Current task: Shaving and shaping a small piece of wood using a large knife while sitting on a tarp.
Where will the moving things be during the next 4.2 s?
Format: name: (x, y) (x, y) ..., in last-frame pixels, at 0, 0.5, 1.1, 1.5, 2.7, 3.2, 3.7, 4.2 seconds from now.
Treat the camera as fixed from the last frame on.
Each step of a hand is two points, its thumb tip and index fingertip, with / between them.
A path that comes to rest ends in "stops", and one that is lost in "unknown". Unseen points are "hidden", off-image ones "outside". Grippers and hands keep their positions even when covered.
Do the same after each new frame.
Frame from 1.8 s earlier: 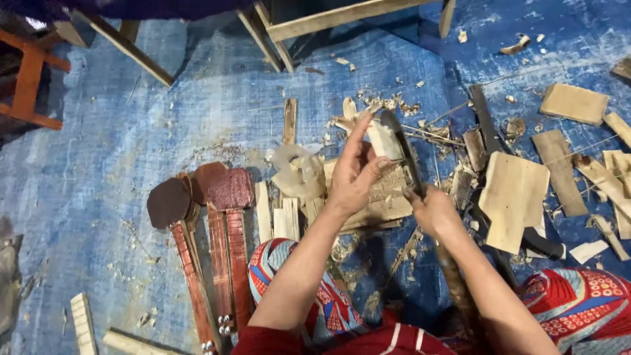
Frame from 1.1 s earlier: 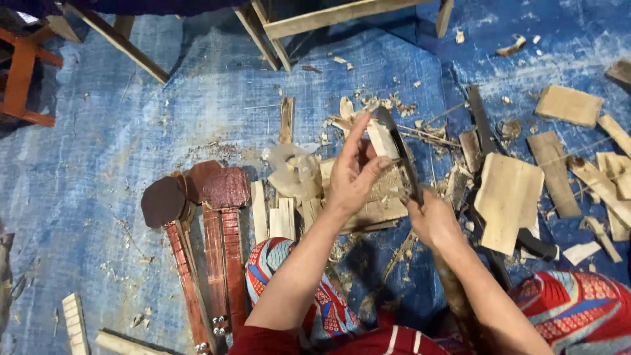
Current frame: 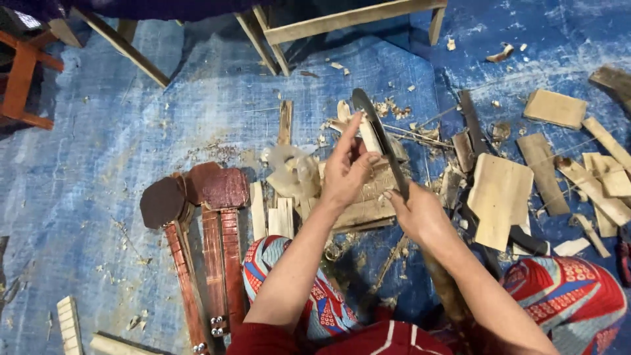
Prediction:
large curved knife with wooden handle: (402, 187) (406, 184) (405, 182) (421, 184) (412, 181) (423, 186) (417, 185) (413, 184)
pale tapered piece of wood: (371, 137) (370, 137) (373, 136) (378, 140) (381, 138) (379, 142) (383, 145) (378, 139)
right hand: (392, 192)/(402, 188) (393, 194)/(400, 204) (396, 191)/(399, 196) (403, 194)/(408, 202) (402, 193)/(404, 195) (406, 193)/(412, 202) (401, 195)/(409, 198) (399, 191)/(404, 198)

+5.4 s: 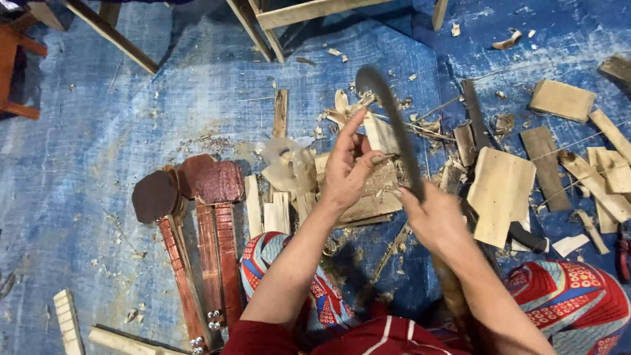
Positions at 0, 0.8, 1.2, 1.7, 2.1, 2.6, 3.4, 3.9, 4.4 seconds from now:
large curved knife with wooden handle: (416, 185) (409, 183) (408, 186) (411, 184) (410, 177) (444, 191) (424, 201) (392, 198) (393, 208)
pale tapered piece of wood: (381, 135) (378, 139) (379, 143) (381, 142) (383, 140) (383, 122) (372, 130) stops
left hand: (384, 156)/(362, 111) (387, 158)/(365, 113) (385, 159)/(366, 116) (387, 157)/(366, 115) (389, 156)/(365, 114) (349, 124)/(350, 98) (340, 107)/(339, 88) (332, 112)/(331, 101) (338, 112)/(336, 100)
right hand: (399, 196)/(406, 206) (397, 194)/(402, 194) (396, 197)/(401, 202) (400, 193)/(401, 197) (404, 189)/(410, 186) (425, 197)/(431, 201) (410, 213)/(406, 191) (381, 205)/(380, 203) (380, 220)/(376, 214)

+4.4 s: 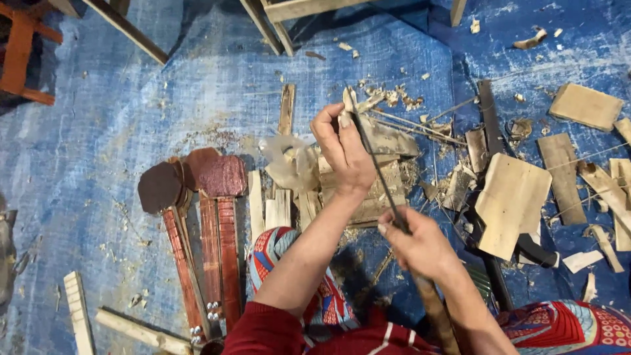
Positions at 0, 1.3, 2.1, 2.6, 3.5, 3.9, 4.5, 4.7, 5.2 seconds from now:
large curved knife with wooden handle: (398, 217) (396, 207) (391, 220) (397, 221) (397, 214) (419, 204) (417, 210) (402, 222) (394, 217)
pale tapered piece of wood: (379, 136) (370, 145) (366, 148) (370, 149) (381, 145) (379, 146) (378, 142) (383, 142) (382, 136)
left hand: (343, 119)/(342, 106) (327, 124)/(327, 116) (321, 126)/(324, 119) (329, 123)/(332, 117) (335, 125)/(341, 117) (356, 123)/(351, 111) (353, 105)/(351, 95) (340, 108)/(339, 95) (325, 103)/(329, 92)
right hand: (384, 229)/(381, 222) (386, 221)/(386, 217) (380, 232)/(378, 231) (383, 231)/(381, 228) (385, 222)/(383, 221) (411, 218)/(409, 223) (403, 221)/(401, 214) (384, 239)/(382, 225) (378, 230)/(380, 224)

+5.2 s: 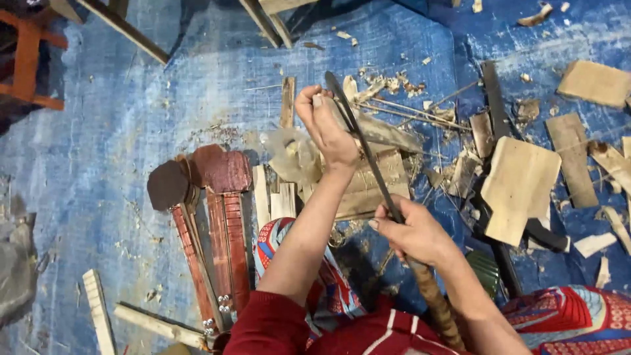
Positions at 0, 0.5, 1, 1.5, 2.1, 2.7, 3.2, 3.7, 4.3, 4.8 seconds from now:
large curved knife with wooden handle: (393, 210) (394, 215) (402, 212) (417, 209) (403, 215) (403, 204) (405, 213) (413, 196) (415, 200) (412, 205)
left hand: (316, 99)/(320, 87) (323, 102)/(322, 91) (333, 101)/(327, 88) (349, 98)/(342, 78) (329, 99)/(328, 86) (323, 99)/(325, 83) (338, 96)/(336, 81) (333, 97)/(335, 80) (330, 102)/(328, 86) (338, 105)/(338, 88)
right hand: (378, 223)/(380, 218) (381, 227)/(381, 225) (387, 227)/(388, 223) (401, 220)/(405, 220) (392, 225)/(390, 225) (392, 218)/(389, 216) (390, 228)/(389, 227) (404, 209)/(404, 212) (406, 211)/(409, 209) (397, 216)/(399, 215)

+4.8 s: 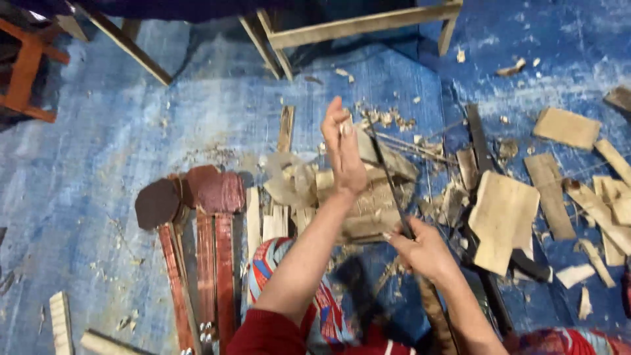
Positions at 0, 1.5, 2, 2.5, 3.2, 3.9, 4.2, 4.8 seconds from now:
left hand: (347, 127)/(347, 112) (344, 136)/(357, 123) (340, 144)/(354, 130) (344, 140)/(354, 125) (352, 143)/(364, 127) (344, 140)/(353, 127) (338, 143)/(348, 128) (332, 139)/(344, 126)
right hand: (392, 237)/(393, 236) (387, 240)/(389, 237) (404, 233)/(407, 238) (388, 236)/(390, 244) (390, 245)/(398, 245) (389, 238)/(393, 241) (382, 247)/(391, 248) (383, 233)/(390, 238)

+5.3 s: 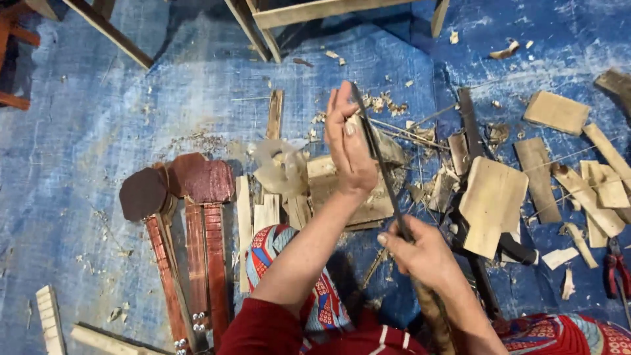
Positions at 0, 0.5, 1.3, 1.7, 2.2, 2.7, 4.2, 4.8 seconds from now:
large curved knife with wooden handle: (402, 227) (401, 220) (408, 212) (415, 228) (390, 253) (369, 259) (448, 213) (448, 213)
pale tapered piece of wood: (375, 141) (373, 144) (366, 135) (334, 128) (307, 167) (322, 187) (270, 158) (238, 176)
wooden chopping block: (353, 191) (353, 191) (353, 191) (353, 191) (353, 191) (353, 191) (369, 179) (363, 191)
left hand: (345, 126)/(359, 110) (339, 121)/(349, 105) (352, 112)/(360, 95) (289, 95)/(312, 71) (258, 144)/(259, 112) (247, 166)/(251, 135) (190, 130)/(207, 108) (142, 165)/(169, 139)
right hand: (383, 238)/(390, 240) (384, 228)/(387, 234) (401, 222)/(397, 228) (412, 239)/(399, 240) (371, 277)/(361, 243) (352, 295)/(346, 260) (419, 177)/(409, 191) (406, 186)/(402, 188)

